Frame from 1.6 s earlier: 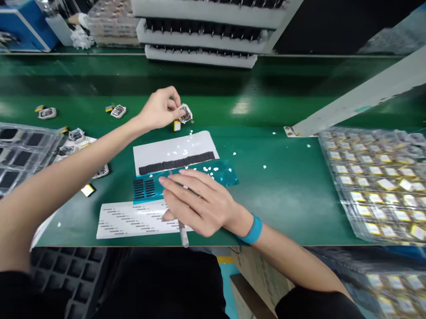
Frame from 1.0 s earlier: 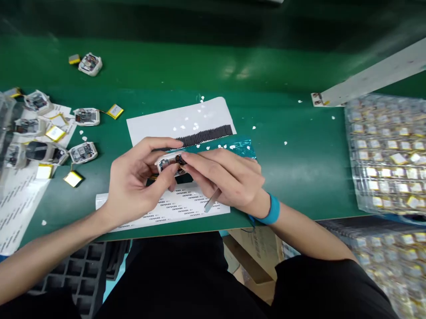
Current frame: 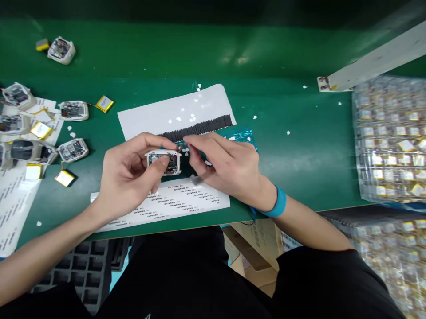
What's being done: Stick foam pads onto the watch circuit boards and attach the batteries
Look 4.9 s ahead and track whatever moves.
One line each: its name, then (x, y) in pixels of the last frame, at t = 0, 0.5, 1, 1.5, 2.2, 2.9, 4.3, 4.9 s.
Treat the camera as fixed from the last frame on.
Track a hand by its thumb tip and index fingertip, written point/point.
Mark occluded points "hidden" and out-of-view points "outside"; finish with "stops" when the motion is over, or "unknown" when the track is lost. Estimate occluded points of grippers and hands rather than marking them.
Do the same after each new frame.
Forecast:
metal tweezers: (204, 198) (197, 199) (212, 174) (309, 168) (263, 178) (242, 168) (192, 162) (180, 154)
white watch case with circuit board and battery: (164, 162) (166, 168) (164, 175) hidden hidden (187, 178) (115, 189) (137, 180)
left hand: (175, 155)/(176, 151) (178, 163)/(169, 160) (173, 172)/(171, 172) (192, 206)/(213, 209) (190, 196)/(200, 194) (191, 193)/(206, 166) (116, 193)/(117, 177) (137, 180)/(143, 175)
right hand: (194, 148)/(183, 145) (188, 166)/(176, 156) (175, 168)/(175, 165) (273, 122)/(216, 159) (236, 177)/(225, 182) (215, 165)/(207, 171) (163, 171)/(157, 171) (158, 161)/(149, 160)

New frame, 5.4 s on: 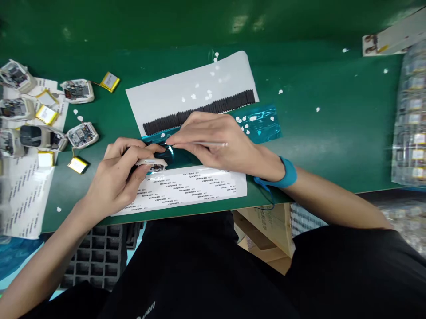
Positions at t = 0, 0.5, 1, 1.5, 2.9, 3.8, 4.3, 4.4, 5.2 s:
metal tweezers: (196, 144) (272, 128) (226, 178) (179, 150) hidden (239, 189) (239, 180) (240, 179) (290, 123)
white watch case with circuit board and battery: (152, 165) (107, 24) (156, 112) (162, 124) (166, 118) outside stops
white watch case with circuit board and battery: (79, 90) (79, 90) (79, 90) (79, 90) (79, 90) (79, 90) (79, 90) (69, 114) (156, 104)
left hand: (149, 163)/(157, 160) (117, 53)/(127, 74) (162, 115)/(139, 127) (169, 132)/(148, 135) (173, 129)/(150, 143) (84, 50)/(79, 17) (88, 124)/(74, 92) (86, 127)/(67, 94) (184, 75)/(177, 99)
right hand: (176, 148)/(165, 147) (224, 112)/(209, 108) (198, 152)/(186, 144) (197, 163)/(182, 165) unknown

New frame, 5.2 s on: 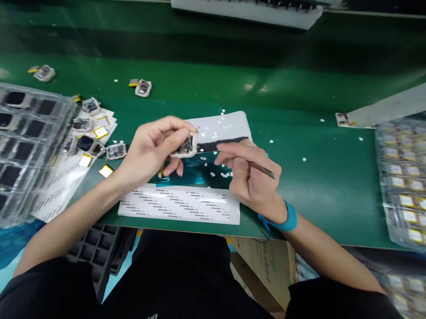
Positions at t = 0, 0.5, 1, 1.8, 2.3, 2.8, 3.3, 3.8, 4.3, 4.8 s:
metal tweezers: (256, 166) (216, 171) (224, 173) (207, 177) (202, 187) (217, 168) (233, 147) (232, 152) (302, 184) (279, 210)
white watch case with circuit board and battery: (184, 144) (198, 160) (192, 163) (195, 168) (197, 170) (199, 167) (204, 172) (205, 171) (226, 233) (219, 213)
left hand: (200, 131)/(194, 139) (203, 161)/(212, 150) (202, 162)/(208, 156) (204, 171)/(200, 159) (204, 169)/(195, 167) (205, 176)/(205, 161) (215, 178)/(213, 159) (211, 176)/(212, 163) (220, 224)/(223, 223) (216, 208)/(217, 210)
right hand: (235, 160)/(212, 149) (207, 161)/(206, 157) (208, 164)/(204, 165) (220, 159)/(205, 159) (209, 171)/(197, 161) unknown

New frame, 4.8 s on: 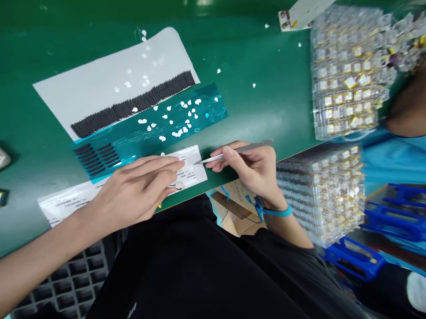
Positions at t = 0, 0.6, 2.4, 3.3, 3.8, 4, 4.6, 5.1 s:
metal tweezers: (234, 152) (242, 140) (149, 125) (146, 133) (148, 161) (149, 173) (169, 191) (165, 188)
white watch case with circuit board and battery: (174, 186) hidden hidden hidden hidden (15, 112) (54, 123) (29, 112)
right hand: (219, 149)/(210, 165) (235, 134)/(219, 147) (121, 142)/(123, 150) (120, 120)/(85, 111) unknown

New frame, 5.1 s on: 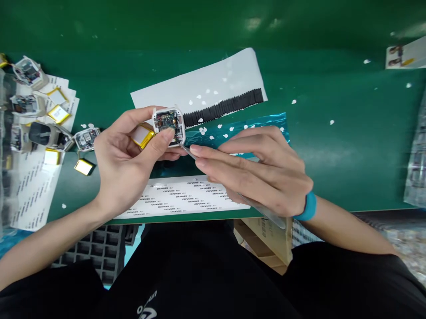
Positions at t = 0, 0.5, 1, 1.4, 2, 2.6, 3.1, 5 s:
metal tweezers: (234, 210) (237, 208) (243, 212) (302, 149) (240, 161) (239, 192) (244, 154) hidden
white watch case with circuit board and battery: (169, 127) (86, 12) outside outside outside outside outside hidden
white watch case with circuit board and battery: (29, 72) (29, 72) (18, 73) (191, 125) (195, 152) (198, 157) (192, 158) (200, 166)
left hand: (178, 130)/(167, 113) (101, 30)/outside (39, 83)/(3, 56) (207, 125)/(204, 103) (216, 146)/(222, 141) (202, 152)/(221, 140) (204, 154)/(208, 145) (211, 170)/(214, 158)

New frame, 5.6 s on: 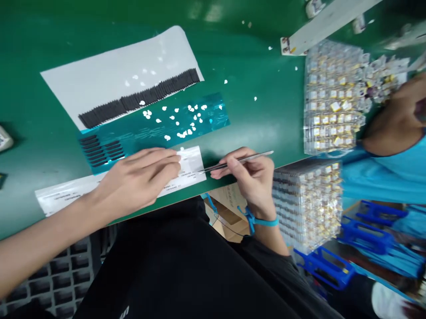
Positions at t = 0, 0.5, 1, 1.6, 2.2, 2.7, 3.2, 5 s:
metal tweezers: (236, 161) (236, 164) (223, 143) (215, 144) (212, 144) (179, 130) (149, 118) hidden
white watch case with circuit board and battery: hidden hidden (168, 154) (166, 155) (167, 156) (151, 148) (97, 164) (50, 74)
left hand: (172, 169)/(179, 173) (173, 168)/(183, 167) (172, 167)/(186, 140) (166, 171)/(185, 141) (166, 170)/(181, 140) (152, 145)/(164, 128) (95, 169)/(111, 159) (78, 74)/(50, 105)
right hand: (224, 157)/(218, 165) (227, 158)/(216, 163) (220, 134)/(201, 141) (209, 137)/(192, 144) (206, 137)/(190, 144) unknown

